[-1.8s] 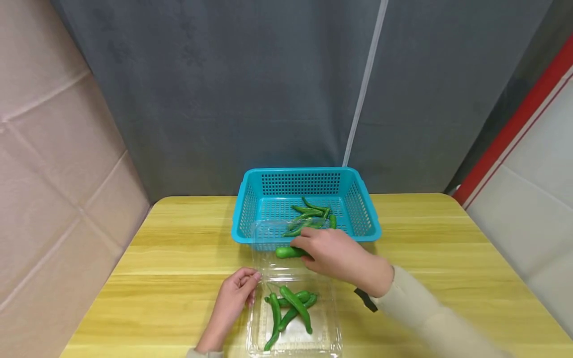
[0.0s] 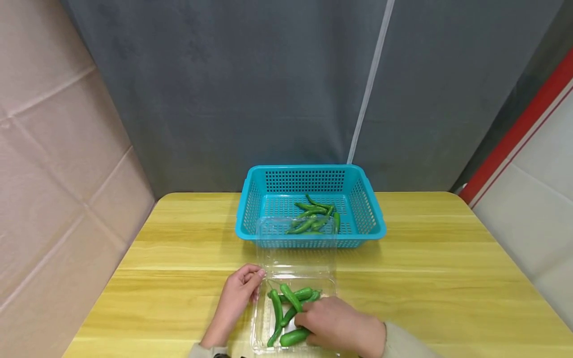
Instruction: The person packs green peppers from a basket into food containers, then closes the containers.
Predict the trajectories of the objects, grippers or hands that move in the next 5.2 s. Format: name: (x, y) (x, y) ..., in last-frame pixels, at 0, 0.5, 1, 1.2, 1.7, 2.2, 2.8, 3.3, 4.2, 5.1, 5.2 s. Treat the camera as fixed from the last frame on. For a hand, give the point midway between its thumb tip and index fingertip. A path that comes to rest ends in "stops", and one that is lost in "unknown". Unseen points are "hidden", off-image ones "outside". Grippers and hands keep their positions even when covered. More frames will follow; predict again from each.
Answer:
right hand: (306, 340) (305, 343) (300, 316) (298, 300) (309, 251) (323, 203) (326, 189) (328, 197) (334, 210) stops

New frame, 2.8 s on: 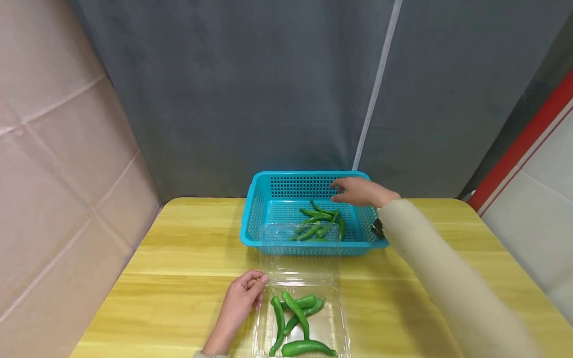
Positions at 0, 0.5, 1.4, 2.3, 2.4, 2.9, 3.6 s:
right hand: (331, 195) (333, 203) (339, 216) (342, 217) (343, 215) (340, 207) unknown

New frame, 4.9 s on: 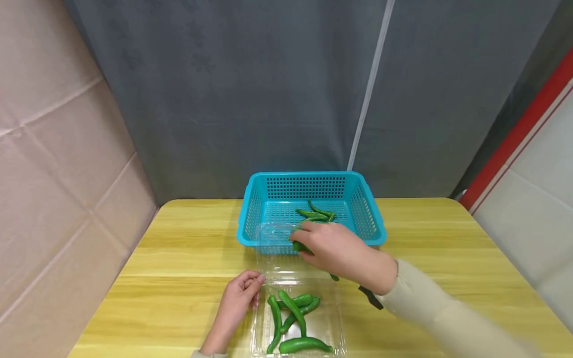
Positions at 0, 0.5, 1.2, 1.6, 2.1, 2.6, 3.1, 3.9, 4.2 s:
tapered green pepper: (303, 250) (296, 289) (295, 320) (295, 324) (295, 331) (293, 334) (299, 332) (307, 336) (307, 336)
right hand: (296, 251) (294, 293) (291, 323) (292, 330) (292, 341) (290, 344) (290, 335) (298, 271) (307, 230)

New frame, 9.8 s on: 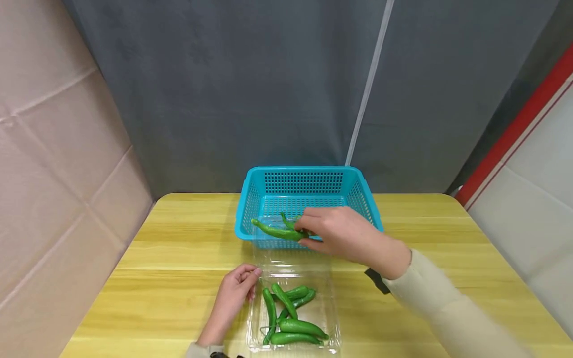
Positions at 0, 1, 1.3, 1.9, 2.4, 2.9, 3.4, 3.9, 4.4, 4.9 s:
pair of green peppers: (290, 231) (290, 305) (291, 308) (295, 307) stops
right hand: (300, 243) (297, 316) (301, 320) (311, 320) (306, 317) (301, 313) (301, 296) (322, 236) (326, 201) (321, 200)

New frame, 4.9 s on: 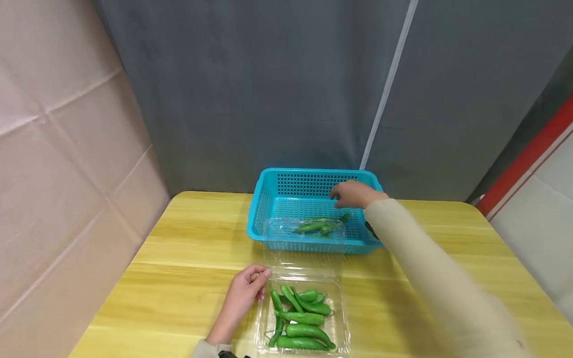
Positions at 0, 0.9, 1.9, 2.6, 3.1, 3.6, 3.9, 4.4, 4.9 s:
slender curved green pepper: (321, 221) (318, 220) (320, 213) (330, 202) (330, 197) (326, 225) (319, 248) (310, 272) (305, 284)
right hand: (333, 203) (329, 220) (337, 215) (350, 205) (353, 204) (350, 232) (340, 254) (331, 280) (324, 292)

